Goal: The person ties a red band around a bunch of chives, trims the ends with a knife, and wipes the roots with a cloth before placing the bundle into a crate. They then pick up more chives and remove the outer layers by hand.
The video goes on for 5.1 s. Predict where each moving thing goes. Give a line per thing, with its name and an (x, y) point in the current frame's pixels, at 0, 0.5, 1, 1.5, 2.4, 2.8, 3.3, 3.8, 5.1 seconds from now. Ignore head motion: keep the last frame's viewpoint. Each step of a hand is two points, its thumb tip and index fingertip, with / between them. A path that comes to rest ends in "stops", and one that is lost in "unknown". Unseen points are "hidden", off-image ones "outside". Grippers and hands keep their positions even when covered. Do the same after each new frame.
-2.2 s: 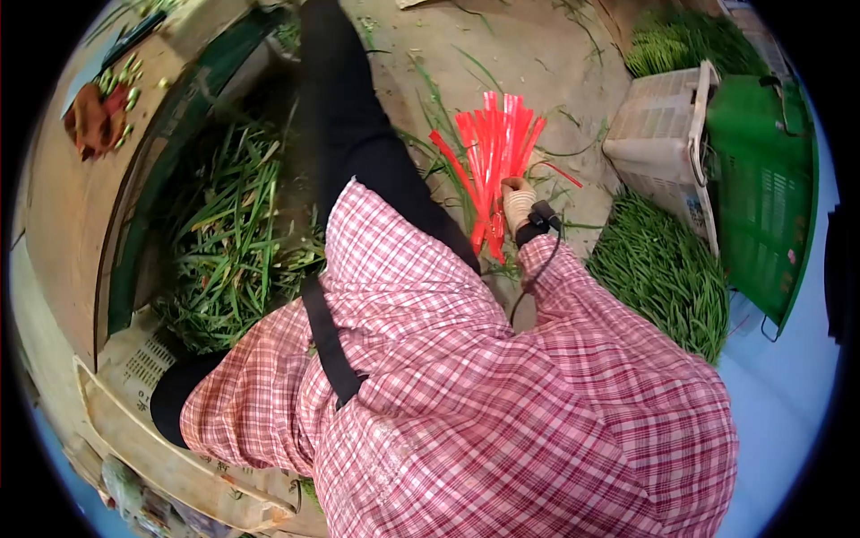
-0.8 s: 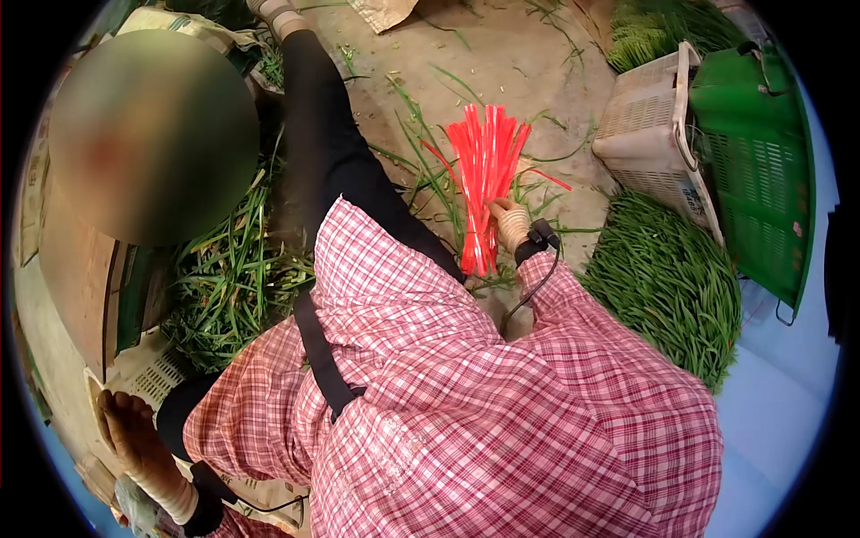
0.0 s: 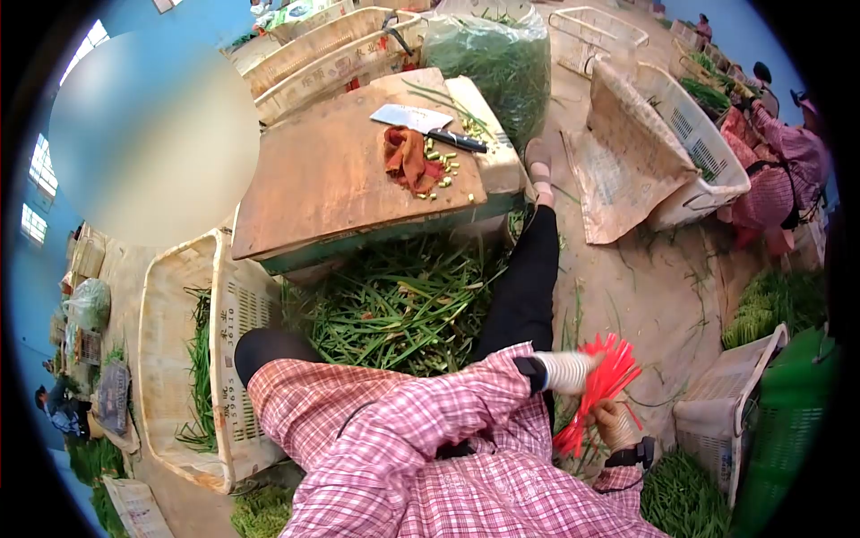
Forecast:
bundle of red plastic bands: (598, 390) (602, 392) (593, 382) (580, 369) stops
single red plastic band: (602, 356) (608, 315) (416, 282) (423, 294) (425, 387) (412, 394) (413, 388) (510, 192) (304, 160)
orange-red cloth: (410, 159) (410, 159) (395, 146) (373, 230) (373, 308) (368, 319) (368, 309) (444, 166) (431, 164)
cleaver with black handle: (426, 125) (426, 125) (426, 125) (423, 123) (435, 111) (400, 190) (424, 214) (437, 107) (437, 107)
small chive end cuttings: (443, 164) (443, 164) (443, 164) (443, 164) (443, 164) (392, 225) hidden hidden hidden
left hand: (593, 389)/(598, 370) (598, 333)/(602, 335) (380, 219)/(386, 209) (342, 232)/(357, 231) (343, 323)/(356, 316) (339, 327)/(351, 324) (340, 322)/(353, 316) (410, 156)/(417, 161) (226, 176)/(229, 161)
right hand: (599, 409)/(594, 407) (567, 425)/(569, 415) (394, 162)/(405, 135) (448, 145)/(450, 135) (457, 141)/(460, 137) (439, 192)/(438, 184) (450, 210)/(441, 196) (494, 105)/(496, 96) (434, 104)/(418, 104)

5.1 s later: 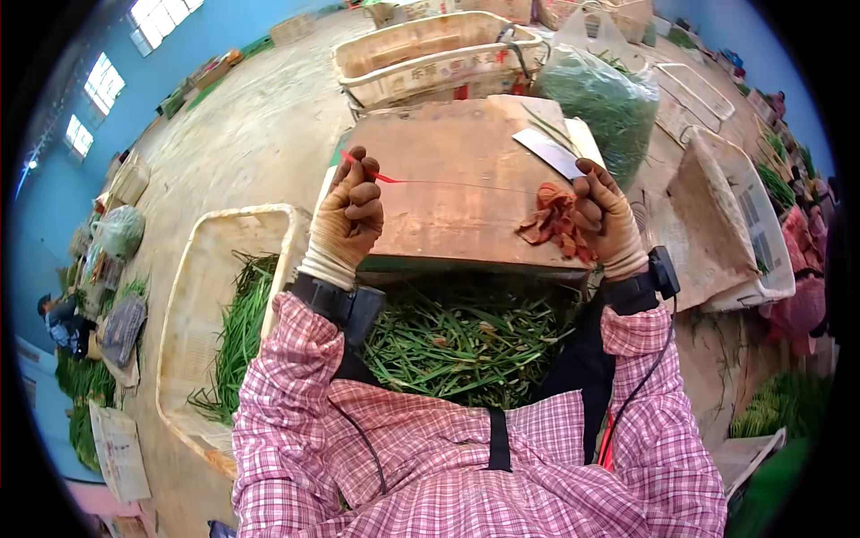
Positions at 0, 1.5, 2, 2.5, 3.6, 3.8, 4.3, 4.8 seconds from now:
single red plastic band: (457, 184) (409, 184) stops
bunch of green chives: hidden hidden hidden (309, 308) (295, 306) (295, 311) (253, 292) (249, 274)
left hand: (349, 168)/(355, 150) (283, 252)/(286, 244) (244, 296)/(245, 295) (302, 277)/(300, 277) (301, 284)/(306, 275) (302, 283)/(308, 282) (255, 273)/(257, 261) (261, 281)/(251, 257)
right hand: (596, 171)/(579, 163) (513, 142)/(508, 135) (413, 281)/(408, 281) (377, 306)/(378, 307) (384, 330)/(382, 332) (379, 330)/(378, 331) (336, 287)/(335, 271) (243, 250)/(252, 214)

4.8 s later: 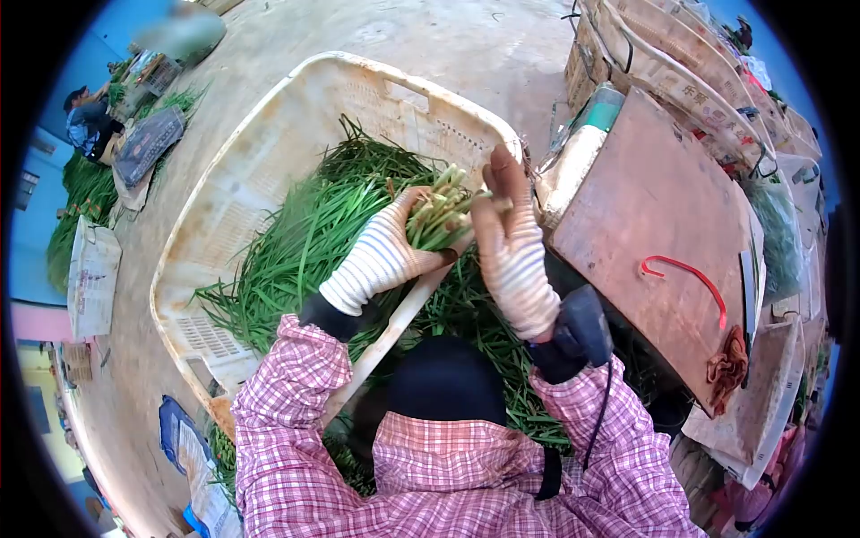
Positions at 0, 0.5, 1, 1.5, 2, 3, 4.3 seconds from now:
bunch of green chives: (427, 226) (418, 218) (400, 258) (400, 257) (383, 288) (556, 485) (562, 438)
left hand: (454, 257)/(439, 195) (452, 244)/(428, 194) (330, 215)/(327, 198) (401, 219)/(411, 197) (371, 248)/(382, 226) (562, 514)/(563, 483) (541, 457)/(606, 413)
right hand: (469, 206)/(507, 147) (452, 207)/(511, 132) (413, 226)/(426, 185) (403, 218)/(423, 175) (404, 223)/(412, 198) (631, 423)/(625, 399) (613, 420)/(608, 410)

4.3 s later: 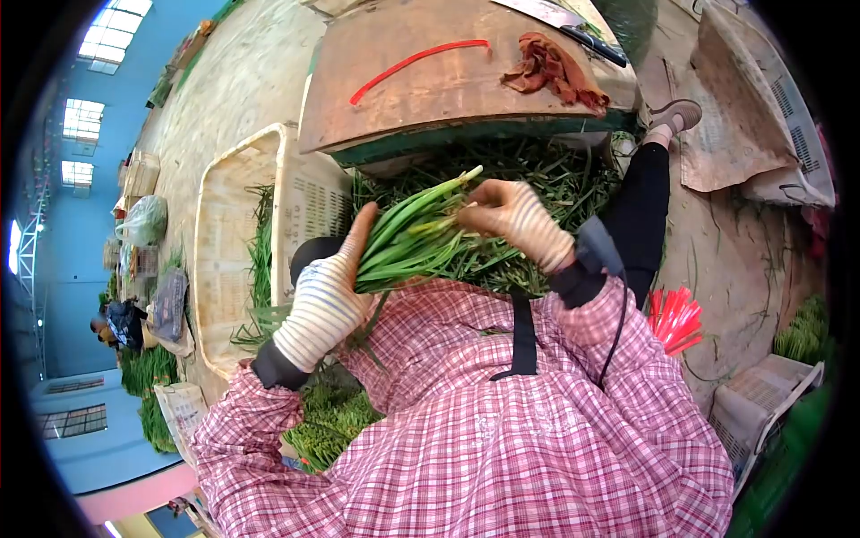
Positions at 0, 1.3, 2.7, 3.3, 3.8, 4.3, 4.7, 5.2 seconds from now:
bunch of green chives: (383, 253) (369, 274) (395, 284) (377, 290) (381, 290) (402, 280) (394, 285) (398, 296)
left hand: (369, 279)/(371, 202) (376, 291)/(383, 274) (410, 316)/(391, 259) (384, 325)/(371, 268) (389, 320)/(377, 265) (407, 313)/(398, 256) (399, 317)/(390, 261) (404, 329)/(407, 272)
right hand: (467, 209)/(472, 206) (522, 210)/(531, 205) (457, 230)/(461, 210) (526, 198)/(534, 184) (465, 212)/(476, 193) (431, 224)/(431, 222) (476, 199)/(478, 186) (449, 241)/(450, 233)

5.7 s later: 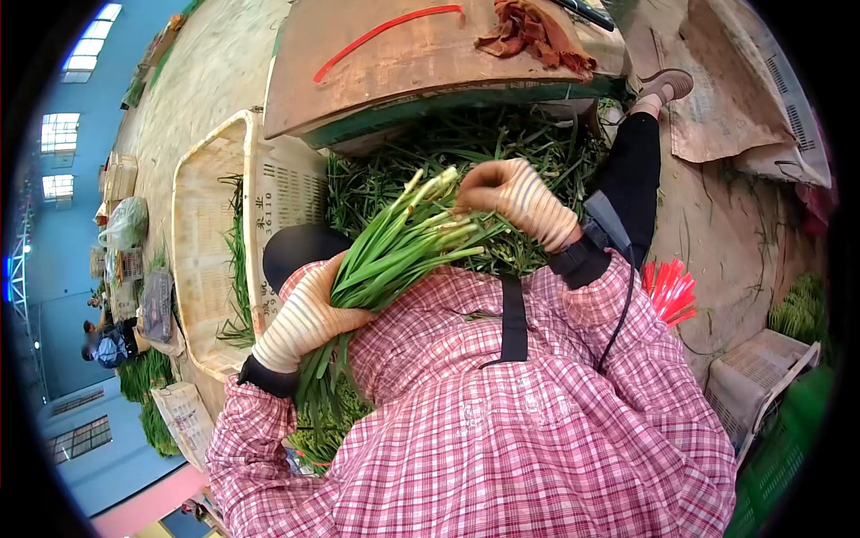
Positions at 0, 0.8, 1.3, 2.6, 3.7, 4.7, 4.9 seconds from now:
bunch of green chives: (370, 278) (368, 280) (369, 282) (354, 279) (366, 271) (392, 315) (378, 312)
left hand: (374, 316)/(370, 249) (374, 312)/(363, 247) (374, 320)/(373, 263) (355, 306)/(362, 271) (358, 306)/(364, 269) (367, 364)/(381, 293) (354, 371)/(371, 281)
right hand: (465, 197)/(462, 192) (467, 199)/(460, 193) (484, 184)/(475, 179) (482, 172)/(473, 161) (482, 233)/(484, 222) (446, 261)/(457, 237) (512, 197)/(522, 189)

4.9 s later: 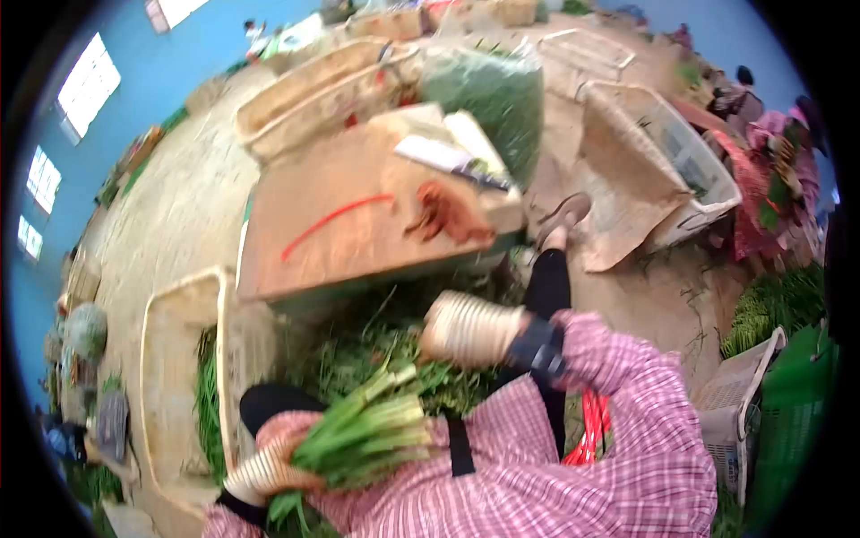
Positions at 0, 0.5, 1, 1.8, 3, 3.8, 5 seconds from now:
bunch of green chives: (349, 444) (381, 433) (389, 409) (431, 290) (259, 323) (283, 178) (298, 357)
left hand: (335, 487)/(341, 422) (334, 475)/(350, 438) (337, 460)/(351, 434) (392, 334)/(397, 264) (316, 347)/(324, 329) (332, 240)/(323, 231) (308, 360)/(312, 323)
right hand: (439, 352)/(446, 345) (410, 402)/(416, 398) (423, 381)/(425, 368) (515, 236)/(459, 201) (454, 437)/(413, 426) (275, 252)/(281, 212) (384, 345)/(370, 329)

